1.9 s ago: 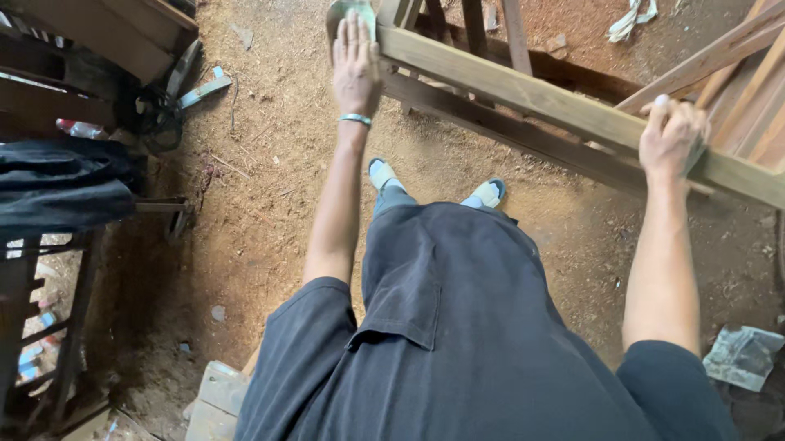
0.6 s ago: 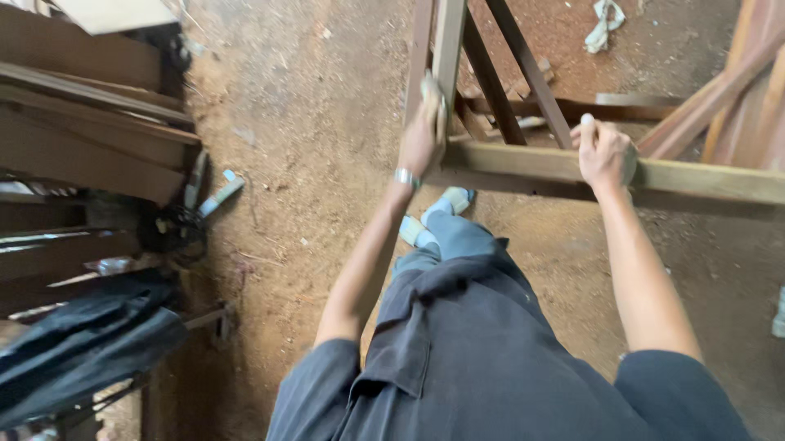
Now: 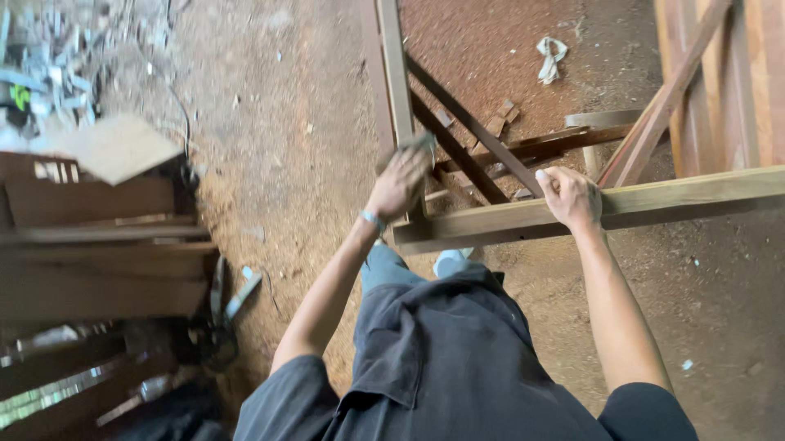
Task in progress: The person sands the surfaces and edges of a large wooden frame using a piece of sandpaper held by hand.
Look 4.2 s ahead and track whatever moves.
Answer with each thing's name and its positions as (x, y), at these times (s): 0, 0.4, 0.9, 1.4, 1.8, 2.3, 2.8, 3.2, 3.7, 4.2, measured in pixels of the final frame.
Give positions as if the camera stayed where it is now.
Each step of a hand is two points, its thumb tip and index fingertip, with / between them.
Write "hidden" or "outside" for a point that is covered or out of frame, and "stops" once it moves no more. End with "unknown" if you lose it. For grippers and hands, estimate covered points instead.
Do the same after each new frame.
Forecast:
folded green sandpaper: (415, 152) (411, 153) (429, 182) (428, 149) (419, 160) (421, 154) (415, 129) (428, 182) (428, 188) (432, 181)
left hand: (420, 181)/(426, 157) (386, 212)/(426, 168) (413, 203)/(437, 190) (414, 174)/(436, 161) (408, 175)/(430, 166) (422, 160)/(435, 151) (402, 152)/(426, 147) (413, 195)/(431, 190) (416, 197)/(433, 189) (422, 187)/(430, 182)
right hand: (541, 170)/(544, 175) (476, 188)/(492, 178) (407, 211)/(473, 227) (393, 219)/(425, 203) (388, 214)/(443, 226) (393, 210)/(459, 227) (434, 216)/(457, 231) (443, 213)/(468, 228) (440, 209)/(472, 224) (436, 207)/(476, 221)

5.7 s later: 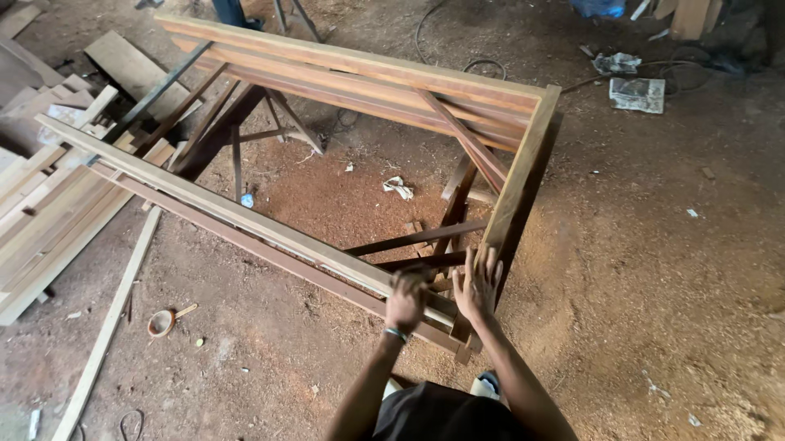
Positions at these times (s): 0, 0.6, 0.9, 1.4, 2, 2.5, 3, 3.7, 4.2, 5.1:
folded green sandpaper: (416, 276) (418, 275) (431, 287) (435, 290) (418, 282) (398, 273) (397, 267) (442, 283) (410, 269) (378, 260)
left hand: (420, 284)/(420, 280) (435, 311)/(428, 279) (435, 308)/(436, 286) (444, 309)/(442, 291) (413, 298)/(420, 282) (399, 289)/(402, 276) (404, 278)/(407, 262) (446, 307)/(450, 292) (418, 285)/(421, 270) (381, 282)/(388, 263)
right hand: (453, 270)/(472, 247) (454, 273)/(457, 260) (451, 275)/(452, 261) (454, 275)/(452, 266) (445, 281)/(456, 260) (444, 285)/(459, 269) (452, 288)/(471, 272) (439, 330)/(476, 298) (443, 330)/(482, 298) (446, 327)/(472, 303)

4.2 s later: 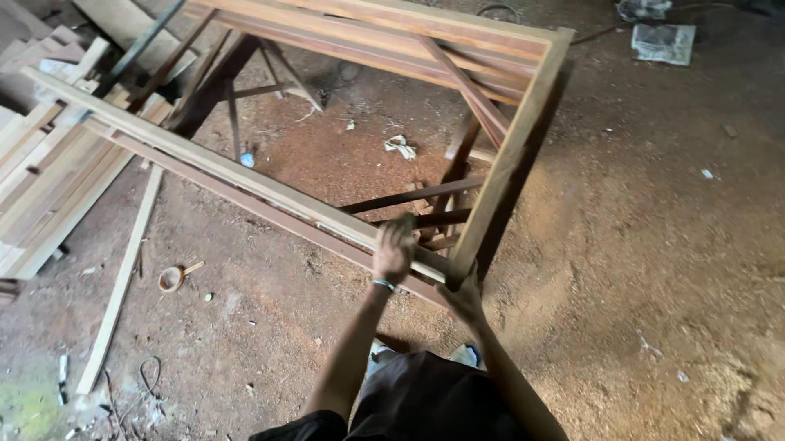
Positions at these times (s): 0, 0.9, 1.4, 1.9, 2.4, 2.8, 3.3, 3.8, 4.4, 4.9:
folded green sandpaper: (402, 225) (371, 216) (400, 237) (422, 245) (377, 225) (305, 189) (263, 174) (281, 183) (262, 171) (269, 176)
left hand: (411, 241)/(414, 226) (374, 239)/(381, 219) (394, 259)/(397, 241) (410, 268)/(423, 247) (379, 243)/(385, 227) (317, 197)/(320, 183) (274, 191)/(273, 173) (272, 198)/(286, 181) (267, 184)/(274, 168) (269, 194)/(273, 176)
right hand: (434, 285)/(474, 254) (437, 282)/(464, 258) (433, 282)/(471, 256) (435, 281)/(466, 253) (456, 244)/(489, 249) (449, 245)/(484, 248) (446, 246)/(481, 251) (451, 250)/(490, 253) (454, 249)/(492, 250) (407, 223)/(432, 224)

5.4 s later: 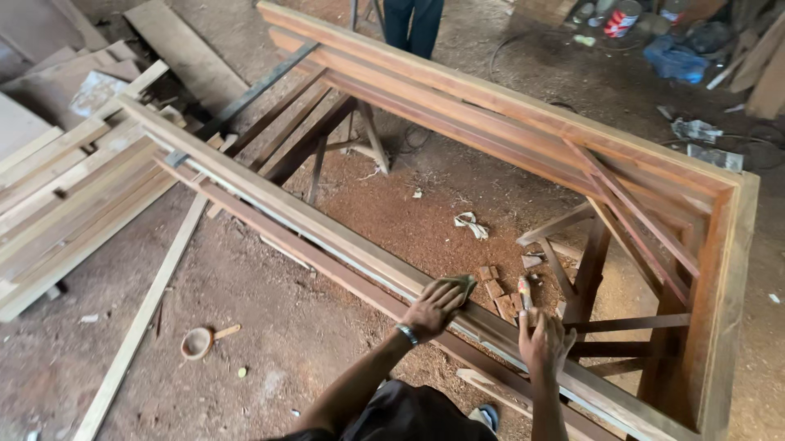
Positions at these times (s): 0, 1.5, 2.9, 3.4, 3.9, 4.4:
folded green sandpaper: (459, 288) (396, 249) (340, 218) (302, 196) (341, 225) (339, 213)
left hand: (453, 306)/(458, 288) (399, 273)/(401, 253) (355, 232)/(355, 221) (312, 214)/(312, 198) (323, 231)/(337, 222) (341, 224)/(348, 212)
right hand: (525, 311)/(542, 306) (512, 320)/(518, 323) (473, 287)/(476, 291) (422, 264)/(426, 276) (420, 267)/(426, 274) (413, 264)/(418, 270)

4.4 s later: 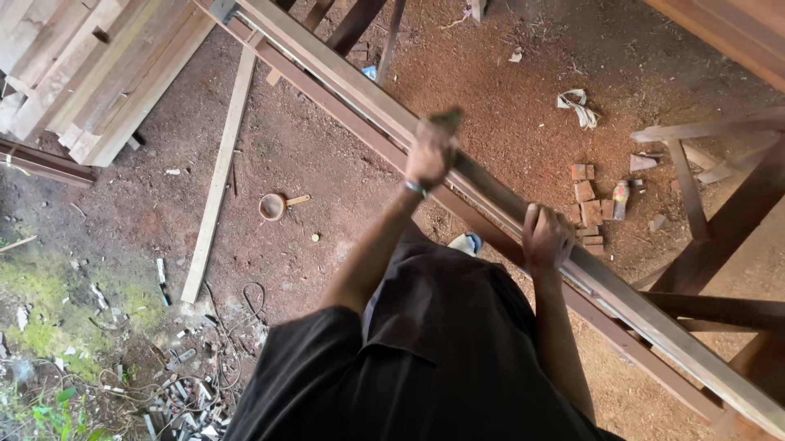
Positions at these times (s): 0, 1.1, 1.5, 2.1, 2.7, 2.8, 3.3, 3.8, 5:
folded green sandpaper: (444, 124) (339, 43) (442, 131) (507, 180) (559, 231) (604, 286) (585, 239) (561, 230) (554, 222)
left hand: (445, 141)/(456, 123) (353, 70)/(353, 49) (430, 160)/(438, 149) (400, 136)/(402, 102) (402, 132)/(403, 101) (407, 137)/(409, 103) (459, 179)/(460, 152) (462, 180)/(462, 147) (460, 179)/(460, 145)
right hand: (534, 207)/(535, 211) (450, 147)/(459, 149) (425, 159)/(435, 124) (491, 179)/(485, 164) (534, 222)/(528, 216) (576, 252)/(590, 248) (546, 244)/(567, 228) (541, 247)/(551, 225) (537, 230)/(549, 212)

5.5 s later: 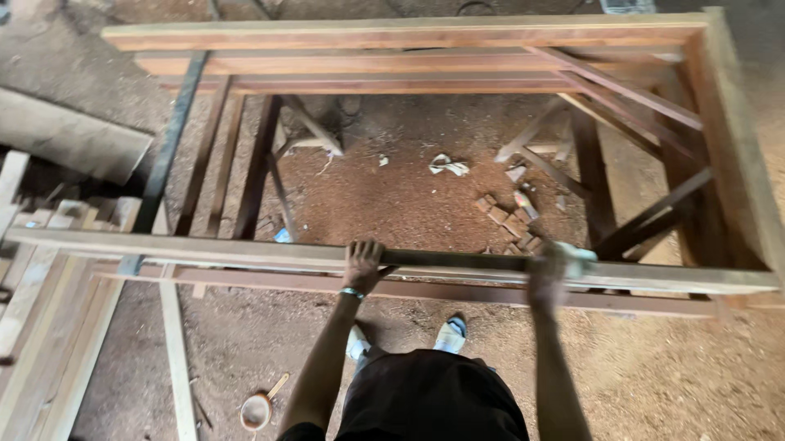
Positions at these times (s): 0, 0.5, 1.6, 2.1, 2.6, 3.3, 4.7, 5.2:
folded green sandpaper: (568, 256) (663, 276) (636, 274) (626, 283) (660, 272) outside (669, 272) (502, 251)
left hand: (398, 269)/(381, 248) (399, 266)/(384, 244) (401, 268)/(383, 250) (425, 274)/(407, 243) (542, 281)/(518, 264) (546, 283)/(527, 268) (491, 252)/(493, 243) (546, 266)/(545, 256)
right hand: (539, 259)/(543, 243) (623, 264)/(628, 253) (594, 270)/(595, 250) (608, 282)/(593, 275) (639, 291)/(633, 274) (782, 300)/(779, 281) (635, 279)/(628, 280) (497, 285)/(494, 275)

